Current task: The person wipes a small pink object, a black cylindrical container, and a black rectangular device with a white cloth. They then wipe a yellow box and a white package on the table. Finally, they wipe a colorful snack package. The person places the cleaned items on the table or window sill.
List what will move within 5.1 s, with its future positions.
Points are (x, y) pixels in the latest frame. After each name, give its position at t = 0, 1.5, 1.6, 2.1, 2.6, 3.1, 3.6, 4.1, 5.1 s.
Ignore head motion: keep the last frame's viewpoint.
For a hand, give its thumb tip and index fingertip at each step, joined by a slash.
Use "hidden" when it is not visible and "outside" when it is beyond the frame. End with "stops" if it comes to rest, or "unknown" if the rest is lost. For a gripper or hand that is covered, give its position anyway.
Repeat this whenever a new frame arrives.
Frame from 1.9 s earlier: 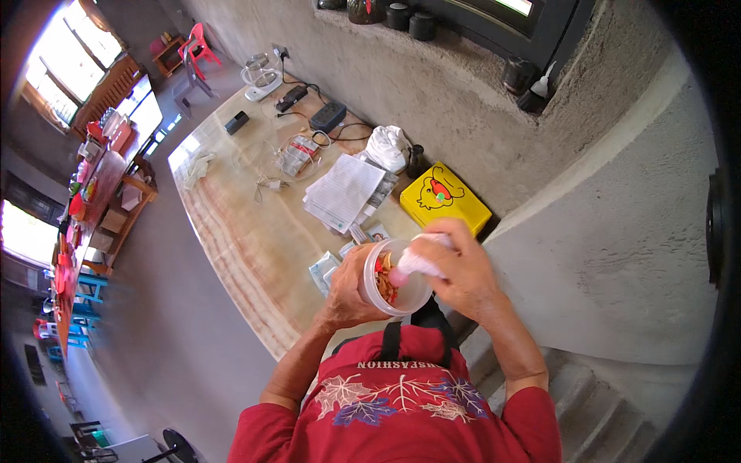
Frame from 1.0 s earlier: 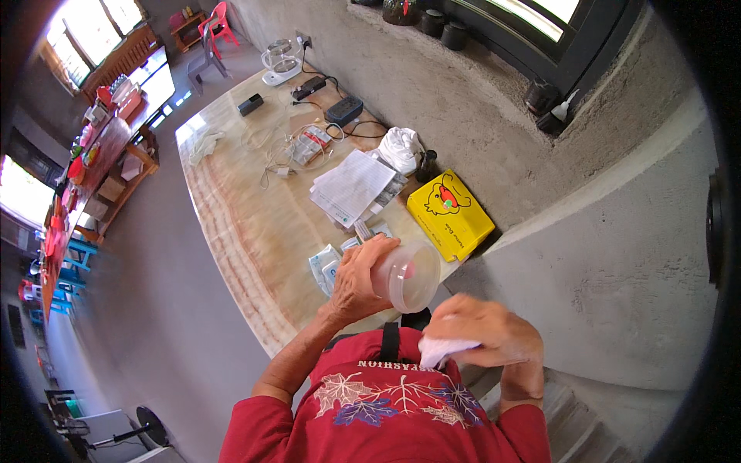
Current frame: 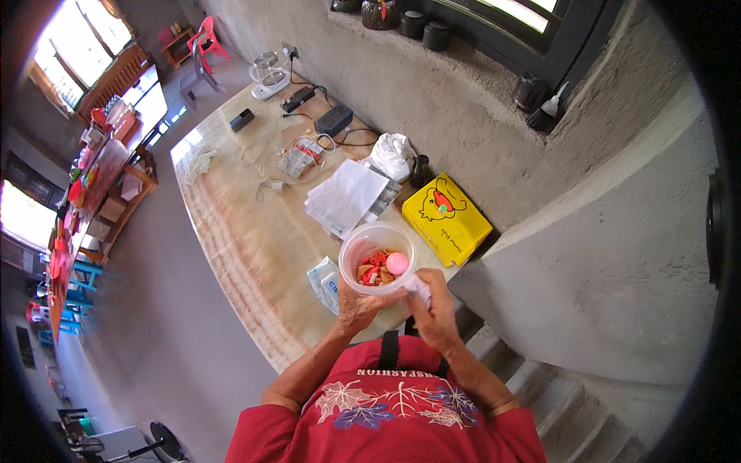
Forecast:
translucent plastic tub: (377, 262) (470, 54) (468, 51) (476, 47) stops
small pink ball: (397, 264) (478, 58) (476, 54) (479, 48) (482, 41) (485, 33) (487, 25) (488, 71) hidden
crumpled pinkish-white cloth: (417, 288) (497, 242) (497, 242) (495, 240) (495, 239) (492, 239) (493, 241) (542, 179) (488, 202)
left hand: (406, 294)/(363, 240) (487, 74)/(452, 46) (485, 69)/(448, 41) (478, 44)/(472, 39) (479, 56)/(473, 47) (480, 54)/(472, 46) (487, 28)/(483, 21) (476, 69)/(488, 69) (478, 216)/(470, 182)
right hand: (409, 293)/(416, 276) (499, 240)/(502, 228) (498, 240)/(501, 228) (497, 235)/(499, 228) (497, 235)/(498, 227) (495, 235)/(495, 228) (495, 236)/(496, 228) (538, 187)/(548, 167) (469, 225)/(475, 205)

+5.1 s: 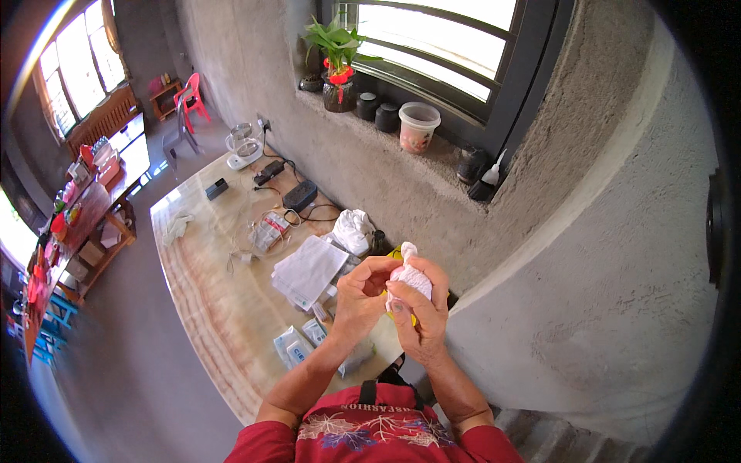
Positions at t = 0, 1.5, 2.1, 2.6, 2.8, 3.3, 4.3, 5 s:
crumpled pinkish-white cloth: (409, 281) (382, 308) (372, 329) (380, 310) (393, 322) (374, 306) (404, 309) (394, 326)
left hand: (405, 293)/(398, 264) (390, 309)/(377, 291) (357, 289)/(369, 278) (361, 284)/(369, 267) (361, 288)/(369, 270) (359, 283)/(372, 275) (367, 298)/(372, 276) (381, 315)/(396, 314)
right hand: (393, 302)/(395, 285) (374, 309)/(380, 288) (374, 331)/(371, 314) (381, 317)/(383, 292) (394, 331)/(395, 305) (372, 332)/(368, 312) (400, 322)/(406, 294) (400, 337)/(394, 310)

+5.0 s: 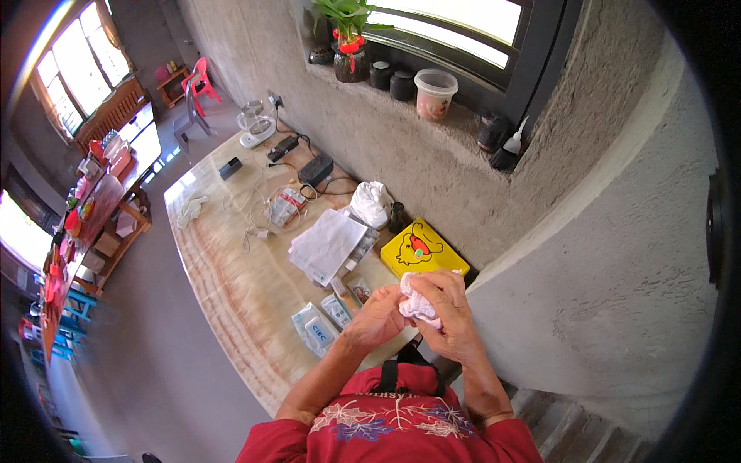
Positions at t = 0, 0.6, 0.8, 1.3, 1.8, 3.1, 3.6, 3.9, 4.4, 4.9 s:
small pink ball: hidden hidden (425, 311) (411, 296) (396, 281) (385, 270) (405, 271) (416, 271) (410, 246) (422, 132)
crumpled pinkish-white cloth: (418, 301) (416, 313) (425, 290) (423, 305) (416, 320) (392, 333) (415, 282) (429, 296) (439, 263) (452, 252)
left hand: (404, 289)/(420, 288) (405, 301)/(414, 290) (412, 312)/(416, 297) (421, 322)/(417, 297) (388, 291)/(391, 268) (385, 283)/(378, 262) (404, 295)/(397, 272) (416, 285)/(409, 265) (409, 246)/(406, 239) (425, 135)/(418, 124)
right hand: (424, 313)/(418, 284) (417, 314)/(415, 294) (425, 287)/(421, 278) (422, 311)/(423, 289) (417, 323)/(415, 299) (396, 332)/(387, 311) (415, 287)/(411, 271) (434, 278)/(423, 268) (433, 268)/(431, 248) (451, 260)/(449, 237)

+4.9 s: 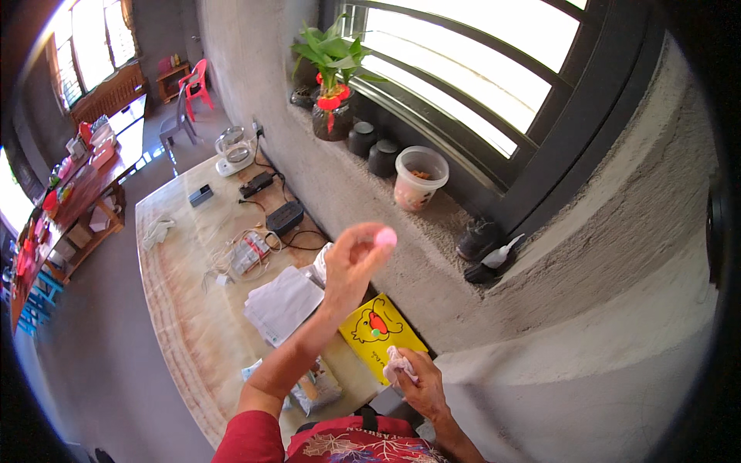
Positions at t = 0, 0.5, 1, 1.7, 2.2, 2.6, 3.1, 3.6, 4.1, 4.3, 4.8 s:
small pink ball: (386, 238) (425, 176) (425, 176) (425, 176) hidden hidden hidden hidden hidden hidden hidden
crumpled pinkish-white cloth: (399, 366) (415, 363) (414, 365) (447, 321) (401, 352) (363, 369) (320, 401) (323, 395) (360, 414) (313, 413) (311, 399)
black cylindrical container: (478, 240) (478, 240) (474, 237) (405, 302) (356, 365) (334, 393) (309, 400) (318, 409) (303, 388) (302, 389) (296, 378)
left hand: (388, 247)/(382, 229) (423, 168)/(413, 148) (471, 257)/(464, 220) (416, 324)/(399, 278) (369, 383)/(356, 340) (349, 407)/(333, 366) (337, 405)/(315, 374) (339, 413)/(318, 382) (324, 406)/(301, 362) (325, 411)/(307, 365) (305, 390)/(309, 365)
right hand: (397, 373)/(400, 350) (415, 369)/(419, 350) (409, 371)/(416, 348) (442, 335)/(456, 307) (390, 369)/(391, 349) (362, 378)/(363, 360) (324, 417)/(318, 399) (331, 407)/(328, 388) (351, 429)/(350, 410) (320, 422)/(315, 404) (314, 423)/(314, 408)

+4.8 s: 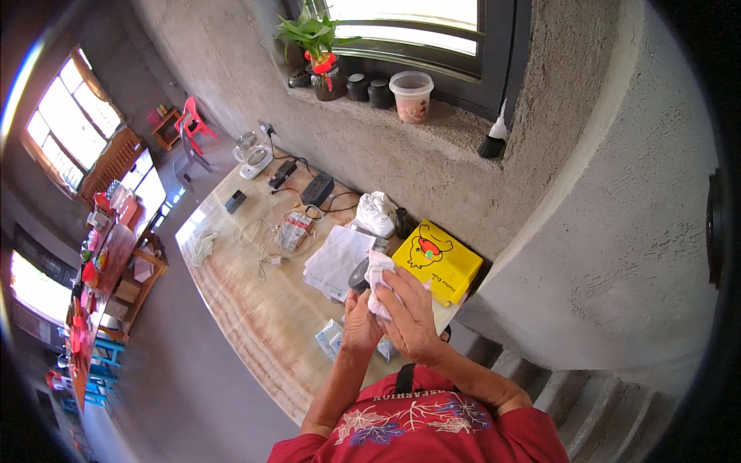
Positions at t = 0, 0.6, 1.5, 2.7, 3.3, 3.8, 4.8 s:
crumpled pinkish-white cloth: (380, 281) (408, 312) (393, 250) (383, 315) (376, 308) (382, 272) (402, 297)
black cylindrical container: (362, 277) (369, 291) (380, 288) (360, 293) (356, 289) (365, 292) (350, 273)
left hand: (374, 290)/(373, 270) (355, 295)/(367, 271) (368, 287)/(374, 263) (328, 286)/(364, 271) (327, 281)/(352, 270) (343, 284)/(368, 273) (326, 279)/(343, 252)
right hand: (389, 312)/(384, 287) (410, 297)/(414, 289) (401, 266)/(399, 240) (396, 320)/(384, 299) (392, 316)/(381, 293) (392, 286)/(385, 264) (407, 303)/(393, 290)

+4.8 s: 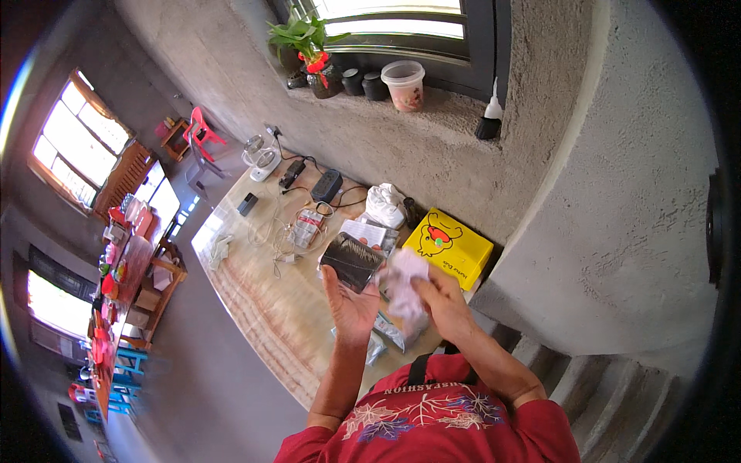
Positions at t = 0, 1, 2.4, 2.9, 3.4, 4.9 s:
crumpled pinkish-white cloth: (404, 284) (430, 274) (444, 277) (445, 285) (418, 309) (437, 272)
black cylindrical container: (351, 262) (387, 280) (414, 289) (416, 297) (415, 294) (410, 293)
left hand: (327, 268)/(343, 242) (400, 302)/(377, 255) (414, 311)/(400, 271) (422, 326)/(397, 274) (427, 326)/(400, 279) (391, 306)/(406, 279)
right hand: (408, 289)/(395, 277) (435, 274)/(426, 256) (436, 300)/(435, 257) (442, 291)/(433, 267) (432, 316)/(407, 301) (437, 259)/(428, 258)

